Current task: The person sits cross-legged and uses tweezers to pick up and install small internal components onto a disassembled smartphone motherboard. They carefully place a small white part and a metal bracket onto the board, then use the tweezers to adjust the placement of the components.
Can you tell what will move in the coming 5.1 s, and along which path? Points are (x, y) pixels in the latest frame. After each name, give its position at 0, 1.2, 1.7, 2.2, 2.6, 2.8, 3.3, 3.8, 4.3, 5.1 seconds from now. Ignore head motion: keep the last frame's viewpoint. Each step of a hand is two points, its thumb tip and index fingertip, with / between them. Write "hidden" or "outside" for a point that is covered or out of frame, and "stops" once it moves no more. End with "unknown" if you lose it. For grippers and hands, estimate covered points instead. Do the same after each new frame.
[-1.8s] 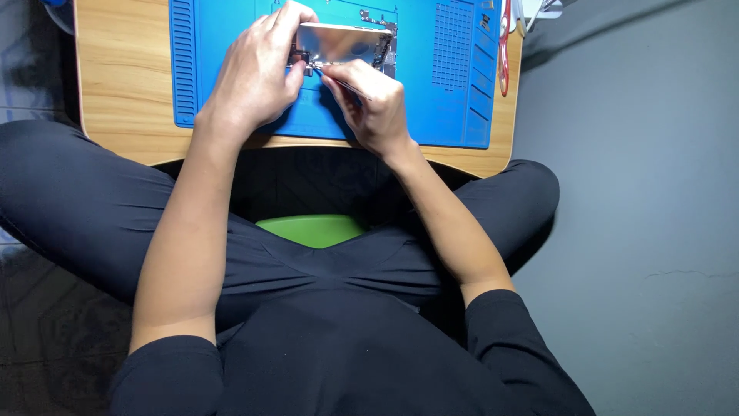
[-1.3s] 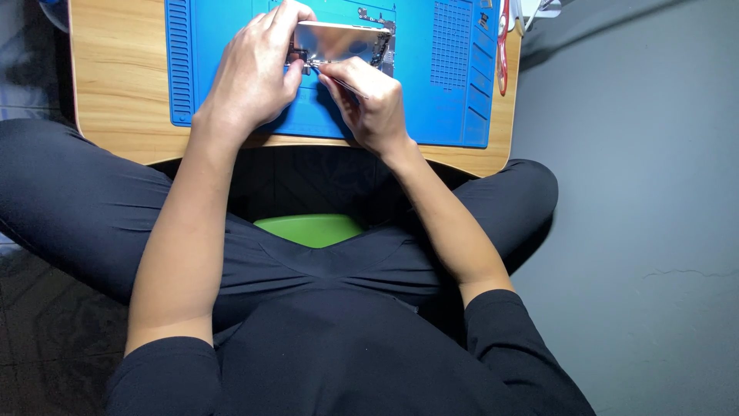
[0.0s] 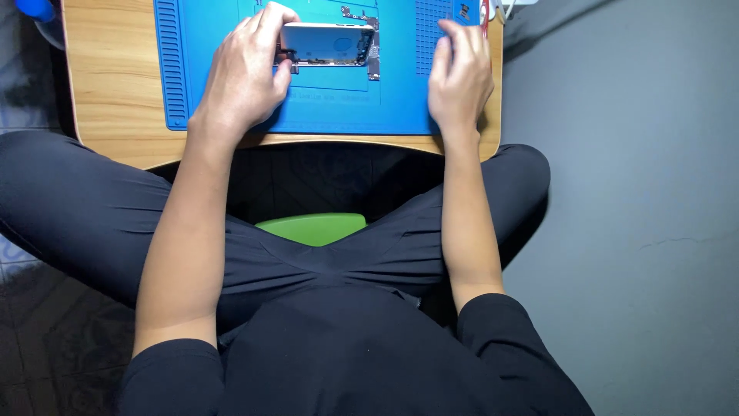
blue precision screwdriver: hidden hidden hidden hidden hidden hidden hidden hidden (350, 56) (329, 69)
right hand: (447, 42)/(441, 24) (341, 200)/(336, 193) (363, 221)/(360, 216) (336, 200)/(339, 199) (336, 184)/(343, 186) (336, 186)/(334, 187) unknown

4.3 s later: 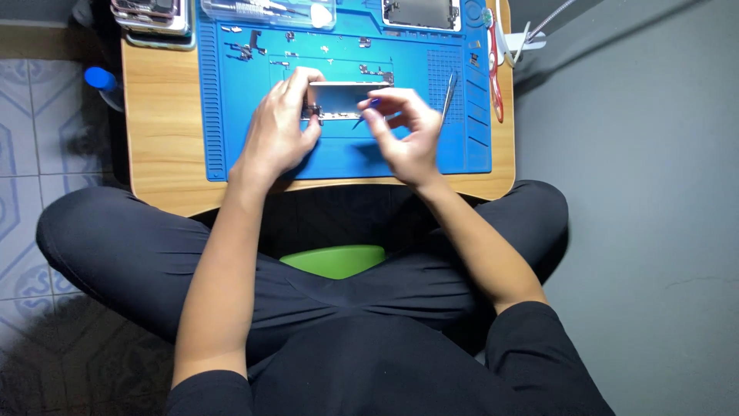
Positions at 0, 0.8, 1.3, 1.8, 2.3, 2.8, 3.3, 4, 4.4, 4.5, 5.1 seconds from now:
blue precision screwdriver: (368, 109) (349, 119) (349, 121) (351, 116) (340, 97) (337, 99) (336, 99) (333, 98) (334, 101) (331, 99) (325, 98)
right hand: (366, 110)/(369, 97) (345, 124)/(354, 106) (344, 129)/(355, 104) (345, 127)/(359, 101) (330, 108)/(351, 80) (327, 110)/(348, 84) (327, 110)/(347, 86) (327, 110)/(344, 85) (327, 111)/(344, 87) (327, 111)/(340, 87) (322, 101)/(325, 83)

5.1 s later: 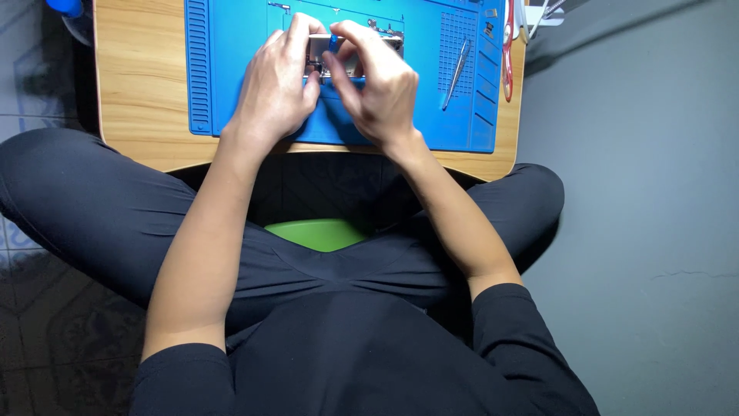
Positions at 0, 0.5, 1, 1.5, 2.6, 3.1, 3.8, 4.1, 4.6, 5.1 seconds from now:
left hand: (313, 71)/(317, 39) (310, 73)/(315, 34) (310, 73)/(315, 34) (310, 71)/(314, 36) (310, 72)/(313, 34) (310, 71)/(313, 35) (313, 71)/(315, 35) (313, 70)/(314, 38) (313, 72)/(322, 22) (332, 77)/(330, 23)
right hand: (329, 51)/(335, 30) (322, 32)/(328, 27) (325, 31)/(328, 26) (323, 34)/(327, 21) (322, 30)/(326, 21) (320, 30)/(325, 21) (325, 33)/(329, 23) (345, 26)/(346, 17) (371, 81)/(356, 64) (351, 89)/(350, 90)

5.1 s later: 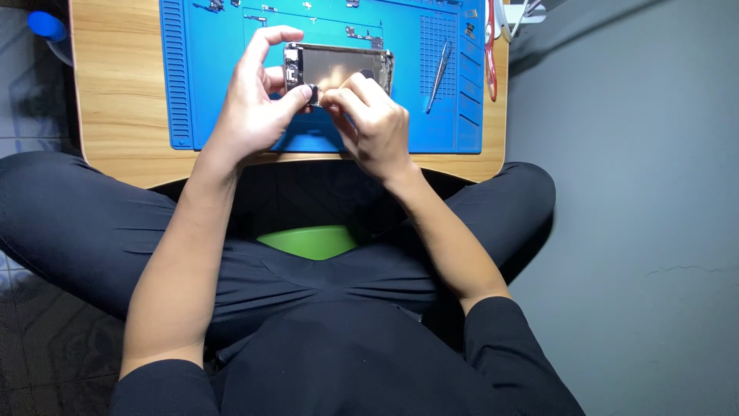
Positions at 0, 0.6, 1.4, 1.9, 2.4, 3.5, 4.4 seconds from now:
silver phone housing: (337, 75) (328, 56) (333, 51) (320, 54) (322, 77) (308, 75) (307, 75)
blue precision screwdriver: hidden hidden (380, 97) (372, 98) (394, 94) outside hidden
left hand: (308, 89)/(302, 36) (310, 89)/(285, 45) (341, 85)/(300, 57) (327, 74)/(288, 59) (294, 62)/(259, 20) (284, 45)/(281, 39) (290, 99)/(282, 60)
right hand: (327, 100)/(325, 101) (322, 101)/(331, 94) (344, 77)/(358, 69) (340, 81)/(340, 77) (363, 75)/(358, 75) (381, 22)/outside outside

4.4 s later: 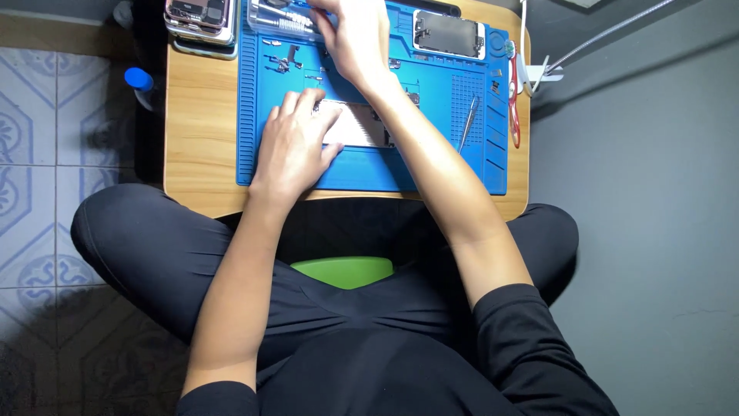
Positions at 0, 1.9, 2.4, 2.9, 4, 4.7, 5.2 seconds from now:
metal tweezers: (468, 124) (465, 138) (465, 135) (471, 129) (459, 96) (436, 127) (431, 134)
right hand: (313, 9)/outside (470, 111)/(470, 105) (470, 112)/(471, 106) (476, 99)/(478, 98) (455, 101)/(453, 100) (401, 130)/(400, 130) (400, 136)/(401, 134)

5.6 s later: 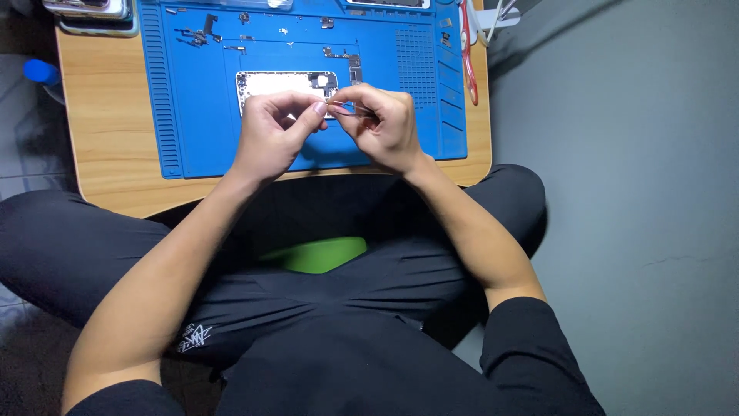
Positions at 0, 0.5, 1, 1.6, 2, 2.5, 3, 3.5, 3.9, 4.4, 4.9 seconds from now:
small metal phone part: (326, 103) (328, 102) (328, 104) (315, 98) (314, 97) (314, 96) (323, 101) (327, 105) (310, 93) (280, 84) hidden
left hand: (326, 105)/(331, 102) (326, 102)/(332, 99) (326, 106)/(331, 100) (314, 102)/(315, 101) (314, 103)/(314, 99) (313, 101)/(315, 97) (319, 105)/(321, 103) (320, 109)/(323, 108) (305, 98)/(306, 94) (248, 103)/(243, 70) (252, 115)/(255, 75)
right hand: (332, 105)/(330, 101) (333, 107)/(330, 101) (335, 105)/(332, 102) (339, 107)/(323, 97) (339, 108)/(322, 93) (336, 107)/(320, 93) (328, 108)/(330, 105) (328, 109)/(333, 107) (311, 100)/(316, 97) (294, 95)/(287, 94) (291, 108)/(289, 105)

